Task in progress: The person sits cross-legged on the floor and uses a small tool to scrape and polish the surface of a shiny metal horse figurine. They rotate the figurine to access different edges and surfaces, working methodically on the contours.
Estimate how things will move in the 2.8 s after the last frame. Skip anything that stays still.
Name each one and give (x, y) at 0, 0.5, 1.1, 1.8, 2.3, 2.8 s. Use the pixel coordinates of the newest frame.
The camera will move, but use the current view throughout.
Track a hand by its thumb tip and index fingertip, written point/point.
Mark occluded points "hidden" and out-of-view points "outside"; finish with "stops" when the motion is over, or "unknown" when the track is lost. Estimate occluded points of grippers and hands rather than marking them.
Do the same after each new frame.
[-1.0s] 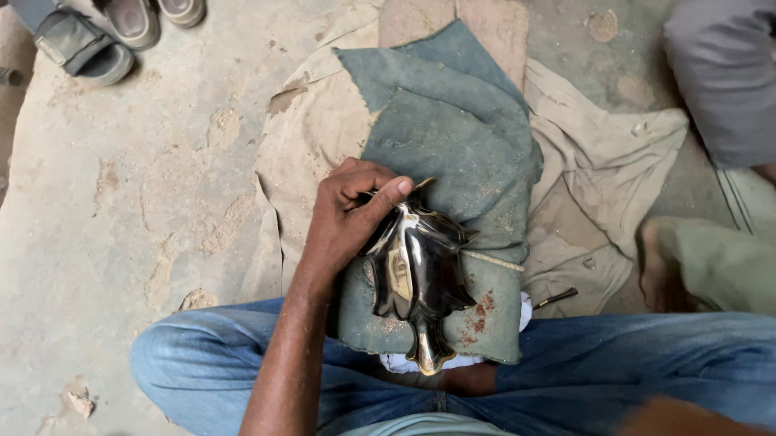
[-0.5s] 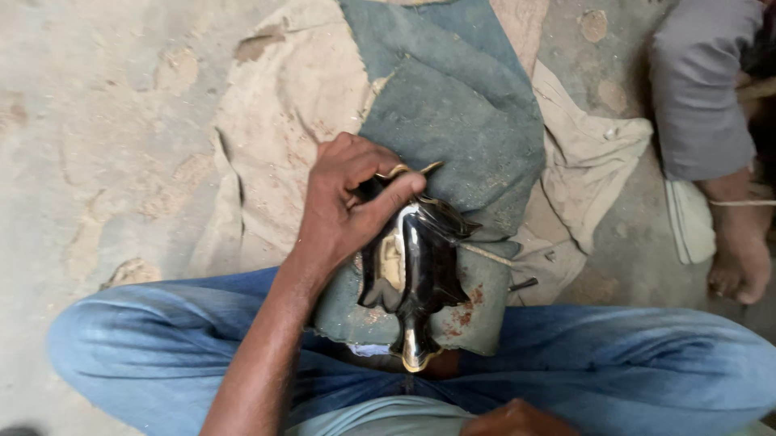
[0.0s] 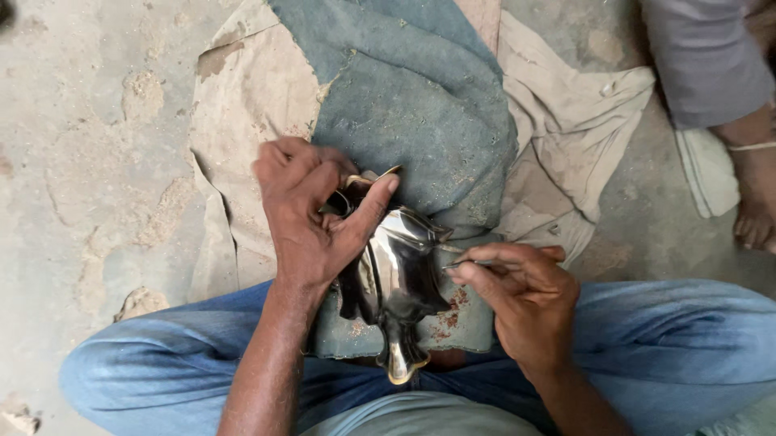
shiny metal figurine: (394, 269) (411, 255) (416, 257) (419, 262) (421, 262) (412, 268)
thin metal scraping tool: (483, 262) (501, 242) (510, 243) (515, 267) (520, 272) (508, 270)
left hand: (396, 184)/(355, 193) (408, 181)/(377, 186) (414, 180)/(379, 186) (414, 183)/(377, 194) (414, 183)/(374, 200) (409, 188)/(369, 198)
right hand: (467, 269)/(475, 247) (465, 255)/(475, 237) (465, 256)/(470, 247) (470, 289)/(480, 282) (478, 300)/(485, 295) (471, 281)/(478, 267)

